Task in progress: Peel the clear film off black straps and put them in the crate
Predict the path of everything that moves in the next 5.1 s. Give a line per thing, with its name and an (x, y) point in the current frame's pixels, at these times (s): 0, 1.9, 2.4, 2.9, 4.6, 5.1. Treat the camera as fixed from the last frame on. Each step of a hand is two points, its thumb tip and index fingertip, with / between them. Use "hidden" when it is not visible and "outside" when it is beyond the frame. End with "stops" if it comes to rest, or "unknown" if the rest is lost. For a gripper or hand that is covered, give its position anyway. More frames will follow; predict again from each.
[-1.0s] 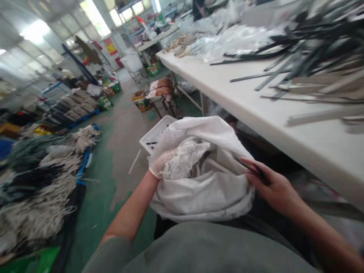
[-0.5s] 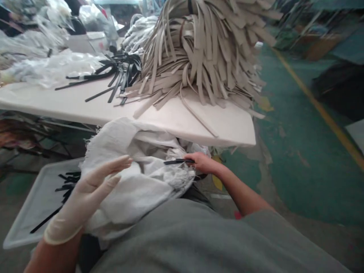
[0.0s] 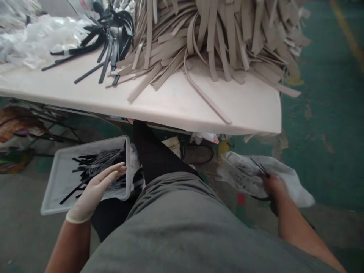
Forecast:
bunch of black straps: (262, 170) (154, 151) (154, 150) (155, 148) (105, 143) (122, 162)
clear film sleeve: hidden hidden hidden (116, 177) (109, 177) (102, 182)
right hand: (263, 174)/(264, 178) (151, 155)/(153, 153) unknown

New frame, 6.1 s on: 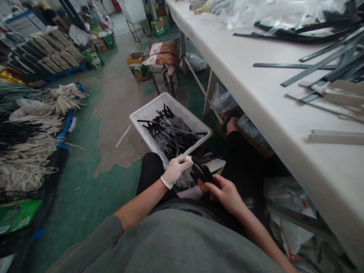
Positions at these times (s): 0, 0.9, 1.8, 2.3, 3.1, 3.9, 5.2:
bunch of black straps: (205, 174) (202, 174) (204, 169) (202, 168) (202, 161) (206, 179) (208, 185)
clear film sleeve: (187, 161) (184, 159) (180, 154) (173, 144) (167, 153) (167, 140) (180, 154)
left hand: (193, 162)/(189, 163) (182, 151)/(185, 154) (186, 156)/(186, 157) (191, 158)/(192, 159) (192, 156)/(196, 158) (181, 142)/(188, 148) (181, 149)/(183, 151)
right hand: (205, 183)/(207, 184) (202, 182)/(203, 186) (207, 180)/(204, 180) (204, 170)/(206, 176) (199, 168)/(203, 174) (200, 180)/(205, 188) (204, 191)/(195, 184)

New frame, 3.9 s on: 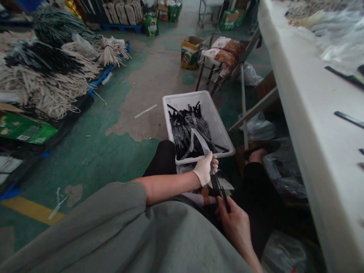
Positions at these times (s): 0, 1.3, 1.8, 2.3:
bunch of black straps: (223, 196) (230, 205) (229, 189) (295, 256)
clear film sleeve: (199, 140) (205, 159) (214, 174) (204, 199)
left hand: (213, 149)/(216, 158) (207, 154)/(211, 158) (216, 165)/(225, 173) (208, 139)/(214, 140)
right hand: (217, 193)/(216, 202) (223, 208)/(214, 196) (226, 190)/(221, 185) (272, 249)/(260, 238)

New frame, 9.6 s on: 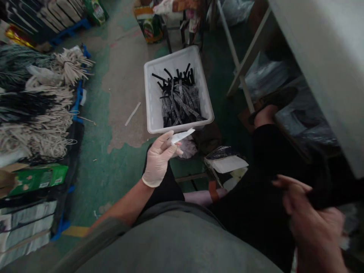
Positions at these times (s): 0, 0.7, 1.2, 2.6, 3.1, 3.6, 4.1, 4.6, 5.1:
bunch of black straps: (324, 196) (216, 194) (225, 171) (240, 169) (226, 201) (226, 195) (217, 188) (225, 186) (236, 192)
clear film sleeve: (181, 137) (196, 145) (201, 153) (203, 171) (197, 161) (196, 160) (198, 163) (191, 157) (181, 153)
left hand: (178, 147)/(173, 134) (184, 91)/(182, 77) unknown
right hand: (286, 182)/(275, 174) (203, 208)/(200, 200) (214, 192)/(217, 192) (236, 181)/(223, 177) (223, 219)/(221, 229) (221, 213)/(218, 222) (215, 204)/(213, 212) (220, 200)/(222, 206) (222, 198)/(223, 192)

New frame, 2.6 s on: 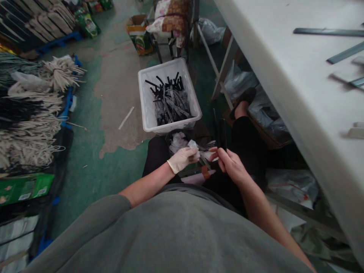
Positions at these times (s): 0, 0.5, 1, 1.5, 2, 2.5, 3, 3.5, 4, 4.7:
bunch of black straps: (221, 140) (214, 166) (214, 163) (207, 160) (212, 156) (220, 158) (214, 159) (212, 156) (207, 168) (319, 218)
clear film sleeve: (195, 148) (190, 142) (189, 141) (191, 145) (185, 138) (177, 136) (185, 142) (197, 151) (198, 149) (207, 183)
left hand: (200, 148)/(197, 153) (186, 137)/(189, 140) (185, 137)/(188, 139) (196, 144)/(197, 146) (199, 150)/(201, 151) (195, 143)/(198, 144) (202, 149)/(205, 150) (204, 151)/(209, 152) (207, 152)/(212, 154) (184, 126)/(191, 125)
right hand: (219, 148)/(211, 151) (212, 177)/(212, 189) (211, 175)/(210, 186) (205, 170)/(205, 180) (209, 165)/(211, 173) (210, 163)/(212, 162) (211, 164)/(216, 172) (212, 161)/(211, 161) (217, 169)/(207, 161) (296, 223)/(280, 222)

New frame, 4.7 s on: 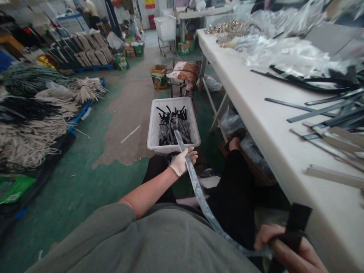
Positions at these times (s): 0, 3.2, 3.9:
bunch of black straps: (290, 235) outside outside
left hand: (186, 149)/(192, 149) outside outside
right hand: (274, 239)/(264, 242) outside outside

